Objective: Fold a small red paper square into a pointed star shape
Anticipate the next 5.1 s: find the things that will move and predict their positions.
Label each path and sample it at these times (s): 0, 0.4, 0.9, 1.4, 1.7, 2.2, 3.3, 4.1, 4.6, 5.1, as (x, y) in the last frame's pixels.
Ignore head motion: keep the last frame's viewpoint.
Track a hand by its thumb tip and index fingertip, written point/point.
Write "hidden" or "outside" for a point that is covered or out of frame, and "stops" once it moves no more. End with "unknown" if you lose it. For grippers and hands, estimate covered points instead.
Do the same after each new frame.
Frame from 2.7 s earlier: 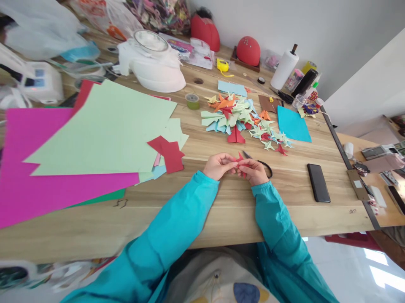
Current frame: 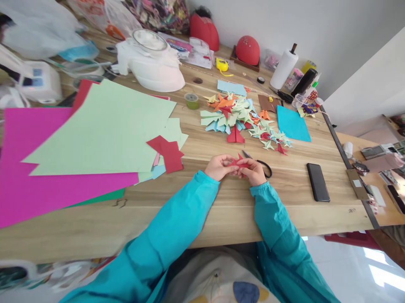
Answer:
left hand: (242, 168)/(237, 162) (240, 165)/(236, 160) (240, 167)/(238, 161) (240, 165)/(238, 164) (241, 169)/(237, 165) (240, 174)/(238, 172) (241, 170)/(235, 169) (240, 167)/(234, 166) stops

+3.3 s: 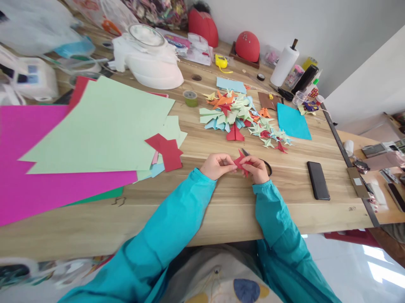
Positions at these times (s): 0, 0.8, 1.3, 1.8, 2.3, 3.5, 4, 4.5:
left hand: (240, 168)/(235, 167) (239, 165)/(234, 164) (239, 165)/(234, 164) (239, 165)/(233, 164) (237, 160)/(229, 157) (240, 168)/(235, 159) (238, 165)/(233, 158) (240, 169)/(236, 160)

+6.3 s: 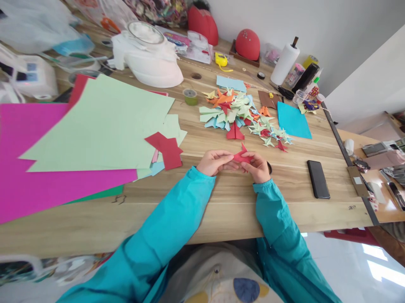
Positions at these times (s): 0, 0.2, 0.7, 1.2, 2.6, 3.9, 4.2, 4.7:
left hand: (235, 158)/(235, 156) (236, 159)/(236, 154) (237, 163)/(236, 159) (236, 163)/(235, 163) (240, 164)/(234, 163) (240, 164)/(231, 163) (239, 164)/(230, 161) (239, 160)/(235, 155)

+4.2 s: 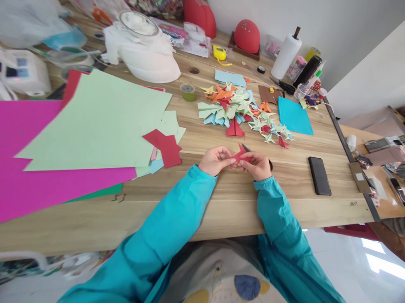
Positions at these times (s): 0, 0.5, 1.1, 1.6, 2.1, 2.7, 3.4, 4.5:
left hand: (239, 161)/(230, 158) (239, 157)/(235, 152) (241, 162)/(236, 154) (240, 162)/(235, 155) (238, 160)/(237, 153) (237, 157)/(239, 150) (237, 157)/(232, 145) (238, 158)/(234, 147)

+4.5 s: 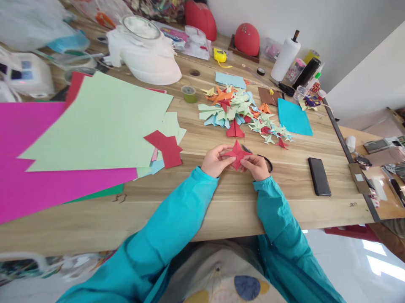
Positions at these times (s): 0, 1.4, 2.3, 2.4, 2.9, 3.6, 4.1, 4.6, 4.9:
left hand: (239, 158)/(234, 148) (241, 159)/(238, 159) (241, 159)/(234, 152) (242, 161)/(234, 153) (240, 158)/(234, 157) (240, 165)/(238, 162) (241, 161)/(236, 160) stops
right hand: (241, 159)/(241, 164) (243, 160)/(241, 158) stops

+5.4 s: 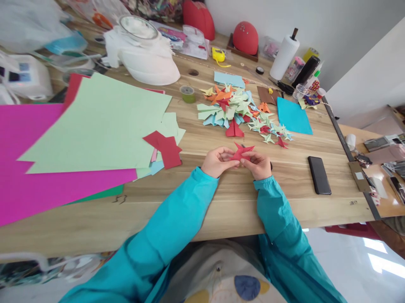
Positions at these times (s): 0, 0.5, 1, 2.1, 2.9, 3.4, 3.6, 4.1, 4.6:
red origami paper star: (241, 152) (242, 153) (236, 161) (235, 156) (234, 153) (238, 153) stops
left hand: (240, 163)/(234, 155) (238, 160)/(238, 154) (237, 160)/(236, 149) (241, 163)/(240, 148) (239, 159)/(237, 149) (237, 153)/(238, 148) (237, 156)/(237, 146) (238, 155)/(237, 146) (242, 160)/(239, 159)

